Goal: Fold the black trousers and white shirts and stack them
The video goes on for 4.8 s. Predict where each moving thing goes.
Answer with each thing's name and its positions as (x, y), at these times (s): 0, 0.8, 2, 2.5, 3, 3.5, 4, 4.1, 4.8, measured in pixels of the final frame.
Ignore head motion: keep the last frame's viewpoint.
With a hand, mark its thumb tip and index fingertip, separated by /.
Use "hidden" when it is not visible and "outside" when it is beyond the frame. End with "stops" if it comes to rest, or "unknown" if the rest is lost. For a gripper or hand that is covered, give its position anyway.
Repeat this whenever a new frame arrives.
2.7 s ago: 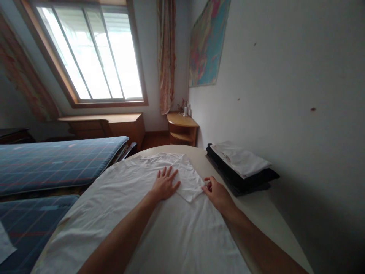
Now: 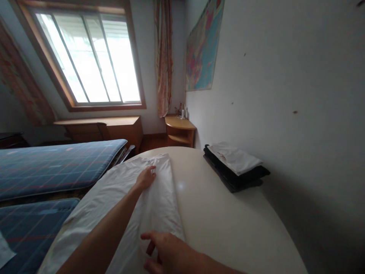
white T-shirt: (134, 213) (145, 211) (176, 209) (174, 218) (173, 216) (171, 214) (171, 213) (171, 209) (172, 208)
left hand: (154, 173)/(156, 167) (170, 173)/(170, 167) (187, 172)/(185, 165) (176, 179)/(175, 175) (175, 181)/(175, 174) (174, 181)/(173, 175) (167, 182)/(162, 174) (166, 179)/(162, 171) (176, 190)/(178, 187)
right hand: (147, 272)/(138, 239) (167, 238)/(167, 207) (203, 220)/(197, 205) (225, 262)/(220, 249) outside unknown

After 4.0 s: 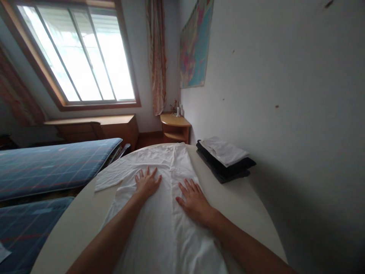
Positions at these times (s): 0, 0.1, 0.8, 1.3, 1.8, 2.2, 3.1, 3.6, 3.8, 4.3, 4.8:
left hand: (160, 176)/(156, 169) (160, 174)/(156, 166) (169, 183)/(171, 180) outside outside outside outside outside outside/(215, 266) outside outside
right hand: (177, 198)/(179, 184) (174, 193)/(177, 181) (185, 191)/(181, 184) (200, 190)/(196, 190) (200, 189)/(197, 191) (200, 191)/(197, 192) (201, 187)/(202, 189) (201, 185)/(203, 189) (202, 185)/(203, 189) (190, 193)/(189, 182) (174, 184)/(176, 174)

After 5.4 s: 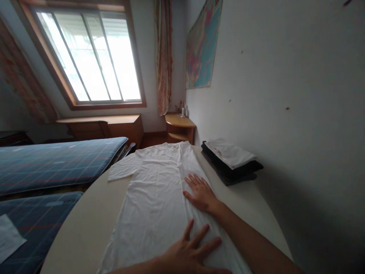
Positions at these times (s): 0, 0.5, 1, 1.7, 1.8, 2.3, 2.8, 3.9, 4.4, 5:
white T-shirt: (169, 202) (174, 206) (177, 206) (177, 205) (177, 205) (175, 203) (175, 196) (173, 197) (175, 195) (179, 197)
right hand: (184, 192)/(185, 179) (195, 203)/(195, 186) (200, 202)/(200, 191) (193, 182)/(194, 173) (193, 184)/(194, 174) (185, 173)/(193, 172) (181, 172)/(190, 163) (129, 210)/(133, 190) (157, 171)/(157, 168) (167, 170)/(167, 162)

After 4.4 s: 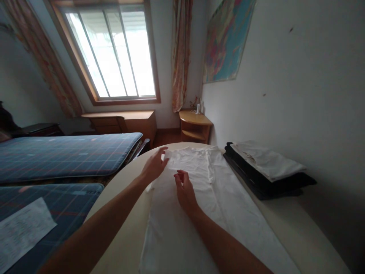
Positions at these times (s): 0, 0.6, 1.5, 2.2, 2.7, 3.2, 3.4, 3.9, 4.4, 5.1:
white T-shirt: (198, 205) (201, 206) (202, 203) (201, 202) (199, 198) (197, 195) (197, 195) (198, 197) (198, 201) (198, 201)
left hand: (167, 159)/(167, 148) (163, 194)/(164, 195) (176, 198)/(180, 197) (156, 188)/(158, 185) (153, 189)/(157, 188) (154, 189)/(161, 185) (155, 188)/(160, 188) (158, 186)/(160, 186) (159, 186)/(162, 184) (159, 187)/(163, 182)
right hand: (178, 175)/(177, 172) (186, 173)/(186, 164) (196, 166)/(196, 162) (188, 167)/(188, 164) (173, 155)/(171, 153) (167, 156)/(163, 155) (168, 157)/(164, 153) (159, 162)/(161, 157) (170, 171)/(176, 162) (169, 166)/(171, 167)

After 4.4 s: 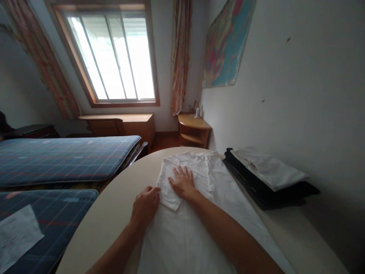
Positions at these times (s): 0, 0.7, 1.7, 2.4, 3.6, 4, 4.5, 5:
left hand: (156, 194)/(160, 192) (156, 195)/(161, 190) (150, 200)/(158, 194) (153, 198)/(158, 197) (164, 198)/(164, 186) (163, 198)/(163, 188) (159, 194)/(162, 190) (163, 197)/(166, 196)
right hand: (169, 178)/(174, 168) (168, 173)/(170, 173) (180, 209)/(174, 209) (195, 169)/(196, 169) (162, 176)/(162, 169) (157, 172)/(160, 162) (159, 169)/(160, 162) (162, 168)/(161, 165)

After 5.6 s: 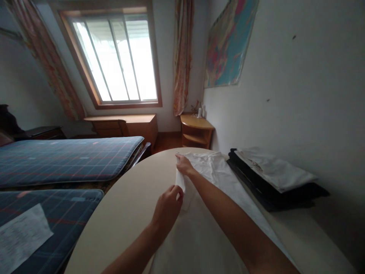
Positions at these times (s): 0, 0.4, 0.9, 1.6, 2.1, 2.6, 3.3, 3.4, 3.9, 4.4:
white T-shirt: (210, 212) (218, 213) (222, 214) (221, 213) (223, 217) (220, 216) (213, 212) (213, 215) (212, 227) (215, 228)
left hand: (179, 196)/(183, 197) (204, 195)/(207, 195) (210, 200)/(214, 199) (211, 200)/(214, 199) (200, 202)/(200, 188) (194, 197)/(194, 186) (188, 201)/(190, 201) (187, 212)/(184, 217) (180, 266)/(177, 244) outside/(204, 266)
right hand: (178, 164)/(175, 155) (194, 164)/(189, 152) (201, 168)/(196, 157) (201, 167)/(195, 156) (198, 176)/(197, 169) (199, 187)/(199, 177) (196, 180)/(194, 174) (197, 187)/(195, 178) (204, 245)/(196, 218) (216, 247)/(208, 249)

